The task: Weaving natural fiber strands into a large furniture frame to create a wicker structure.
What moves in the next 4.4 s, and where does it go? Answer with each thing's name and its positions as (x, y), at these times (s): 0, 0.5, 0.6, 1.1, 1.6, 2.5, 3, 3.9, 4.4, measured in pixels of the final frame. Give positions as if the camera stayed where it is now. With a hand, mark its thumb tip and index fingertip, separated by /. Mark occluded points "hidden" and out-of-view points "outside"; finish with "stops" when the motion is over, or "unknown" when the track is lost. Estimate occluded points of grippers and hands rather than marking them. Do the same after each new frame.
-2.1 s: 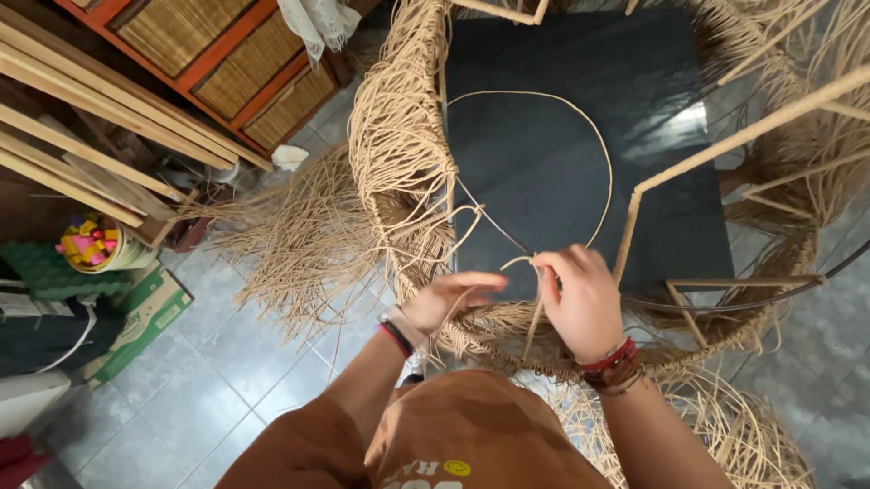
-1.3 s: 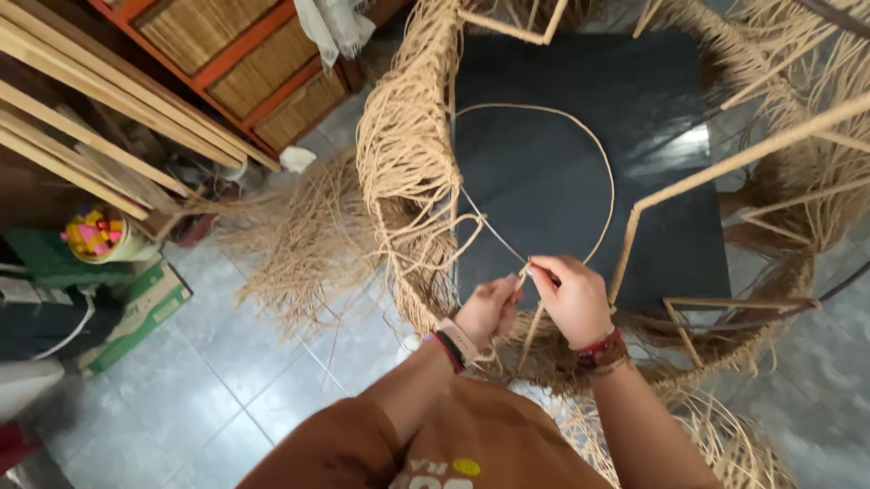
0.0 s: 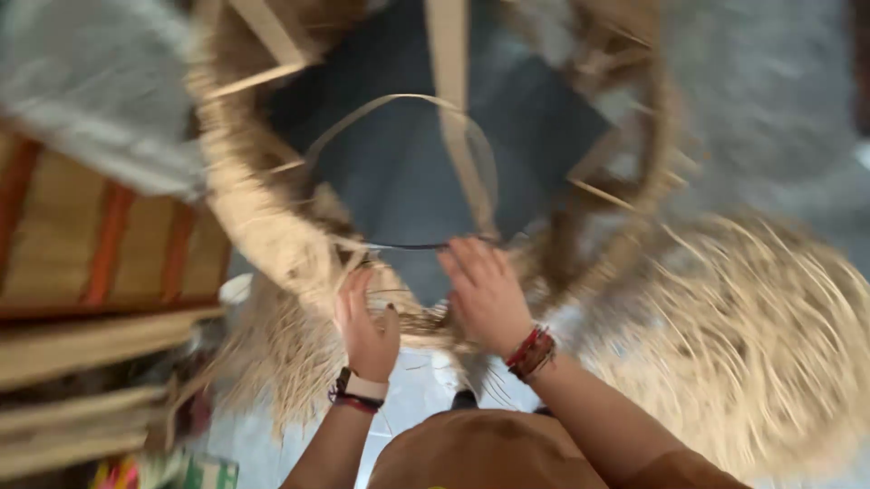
tan fiber strand: hidden hidden hidden (737, 351) outside outside outside outside outside
left hand: (386, 311)/(370, 273) (767, 393)/(786, 369) (768, 395)/(785, 372) (738, 386)/(740, 381) outside outside outside outside outside
right hand: (452, 291)/(441, 252) (735, 406)/(744, 378) (753, 411)/(757, 386) (732, 357)/(725, 349) outside outside outside outside outside

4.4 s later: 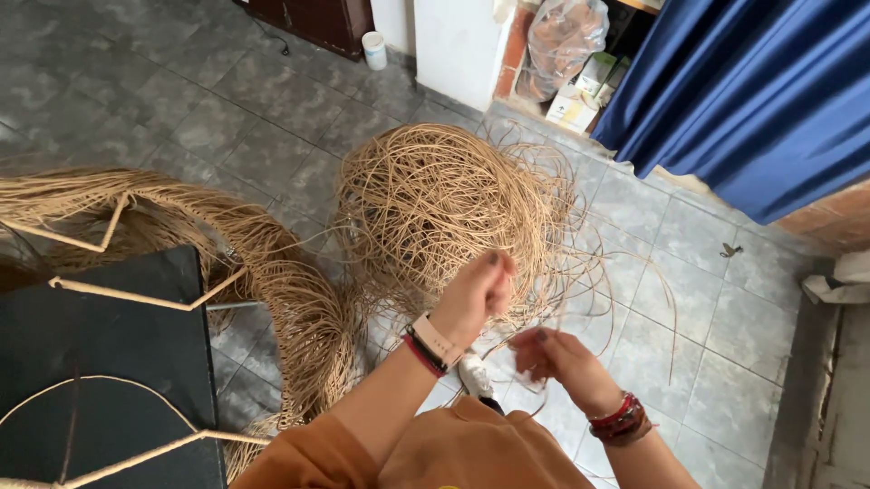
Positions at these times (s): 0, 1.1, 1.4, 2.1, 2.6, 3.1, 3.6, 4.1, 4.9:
tan fiber strand: (541, 326) (547, 320) (566, 286) (539, 291) (491, 303) (473, 296) (472, 324) (333, 412) outside
left hand: (507, 273)/(517, 287) (507, 260)/(525, 268) (496, 345)/(498, 361) (501, 317)/(505, 336) (468, 260)/(495, 256) (433, 242)/(452, 254) (471, 336)/(463, 298) (314, 488)/(235, 453) outside
right hand: (540, 331)/(516, 345) (533, 323)/(518, 341) (559, 275)/(524, 269) (521, 291)/(492, 283) (483, 333)/(485, 354) (497, 331)/(495, 349) (473, 319)/(468, 321) (376, 357)/(376, 350) (204, 446)/(221, 437)

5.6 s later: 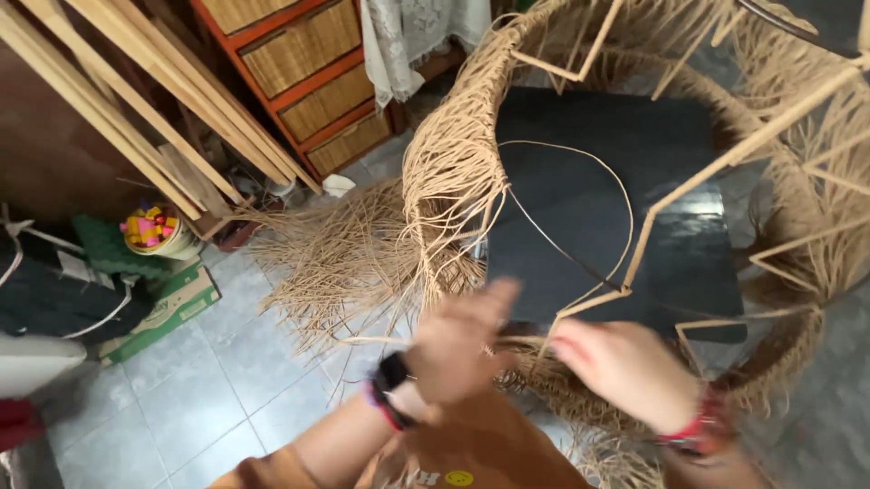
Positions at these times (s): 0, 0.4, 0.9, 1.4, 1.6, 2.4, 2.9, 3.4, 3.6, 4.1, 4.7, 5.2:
tan fiber strand: (527, 340) (528, 311) (530, 315) (543, 321) (551, 313) (553, 263) (562, 285) (563, 285) (551, 283) (544, 278) (536, 274) (533, 273)
left hand: (497, 349)/(494, 285) (459, 338)/(440, 303) (505, 337)/(498, 281) (519, 326)/(508, 329) (528, 321)/(534, 284) (536, 286)/(533, 289) (560, 285)/(565, 284) (559, 292)/(563, 280) (542, 304)/(536, 300) (525, 309)/(540, 303) (529, 337)/(529, 347) (514, 354)/(512, 361)
right hand: (564, 346)/(567, 342) (572, 324)/(572, 322) (566, 321)/(573, 327) (572, 328)/(579, 333) (587, 322)/(579, 316) (564, 281)/(584, 244) (551, 315)/(555, 312) (564, 301)/(554, 295) (560, 295)/(550, 291) (560, 286)/(551, 276) (540, 275)/(533, 268) (537, 272)/(530, 265)

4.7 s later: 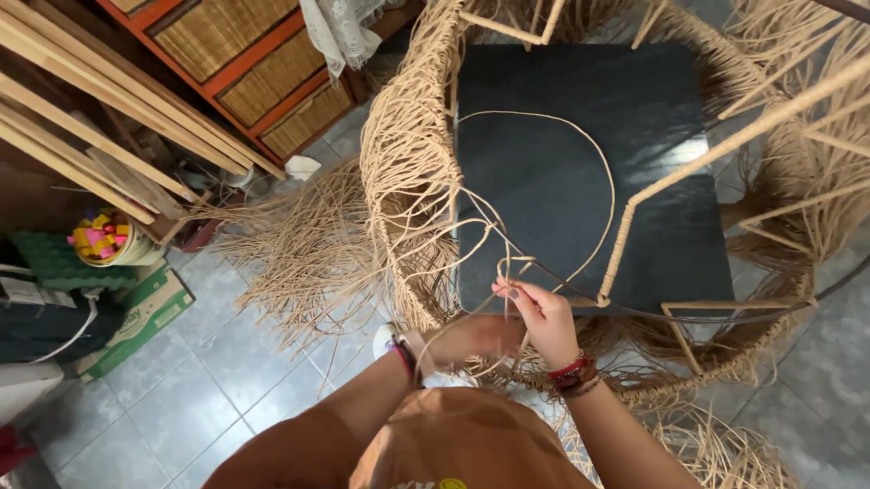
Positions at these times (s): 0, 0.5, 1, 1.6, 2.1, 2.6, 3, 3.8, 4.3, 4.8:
tan fiber strand: (504, 285) (501, 283) (500, 282) (496, 281) (494, 279) (491, 280) (494, 279) (519, 259) (518, 261) (507, 266)
left hand: (501, 352)/(502, 363) (486, 372)/(486, 376) (492, 350)/(500, 356) (472, 365)/(474, 367) (475, 356)/(470, 359) (476, 335)/(475, 341) (464, 323)/(464, 309) (522, 215)/(521, 222) (502, 219)/(515, 210) (487, 299)/(493, 301)
right hand: (506, 291)/(498, 283) (503, 287)/(495, 279) (504, 287)/(495, 279) (497, 288)/(493, 278) (495, 286)/(489, 275) (493, 289)/(485, 278) (494, 294)/(487, 286) (512, 318)/(499, 323) (503, 330)/(491, 339) (516, 264)/(521, 255)

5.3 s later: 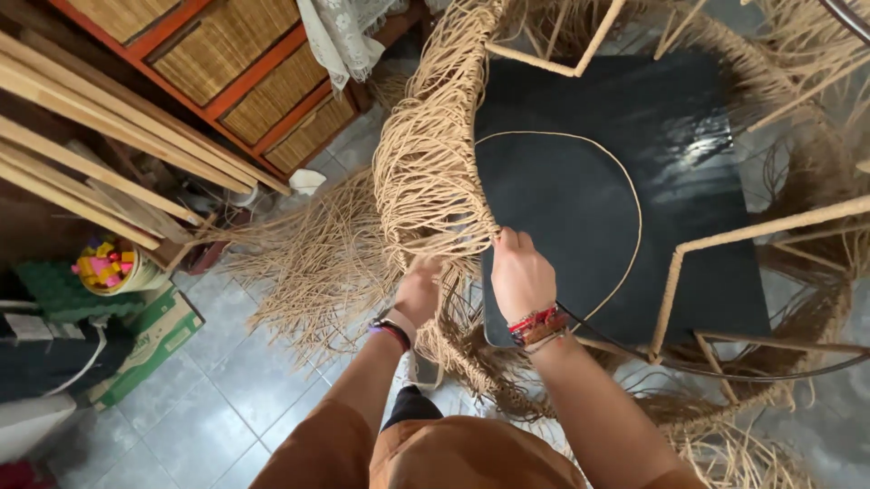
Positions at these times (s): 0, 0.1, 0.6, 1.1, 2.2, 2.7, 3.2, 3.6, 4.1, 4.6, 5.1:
left hand: (430, 284)/(447, 262) (422, 281)/(436, 255) (409, 302)/(415, 303) outside outside outside outside outside outside outside outside
right hand: (495, 242)/(506, 242) (495, 243)/(506, 235) (559, 389)/(576, 357) outside outside outside outside outside outside outside outside

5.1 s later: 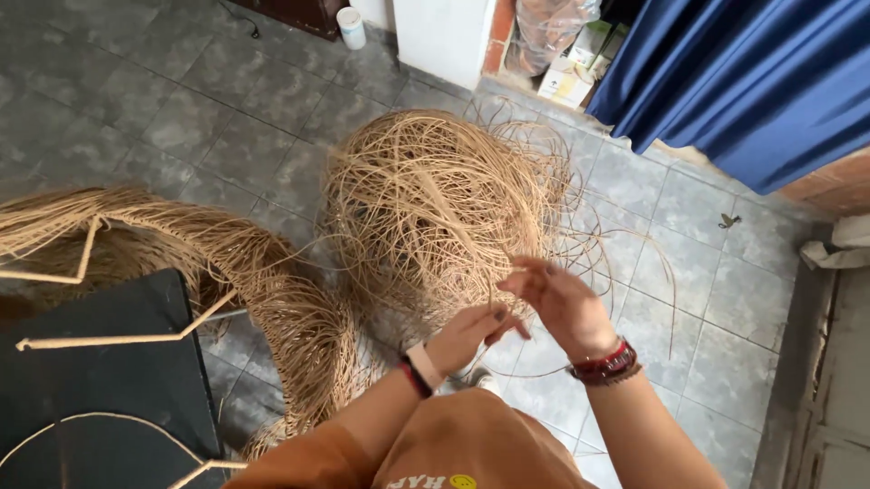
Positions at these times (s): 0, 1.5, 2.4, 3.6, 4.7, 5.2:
tan fiber strand: (500, 285) (510, 258) (495, 272) (494, 260) (506, 187) (508, 169)
left hand: (504, 304)/(506, 334) (509, 253)/(523, 259) (465, 203)/(486, 212) (474, 207)/(481, 225) (494, 202)/(502, 174) (459, 172)/(457, 166)
right hand: (540, 277)/(516, 258) (528, 292)/(510, 291) (530, 319)/(520, 317) (528, 317)/(520, 317) (517, 199)/(508, 215) (542, 208)/(536, 203)

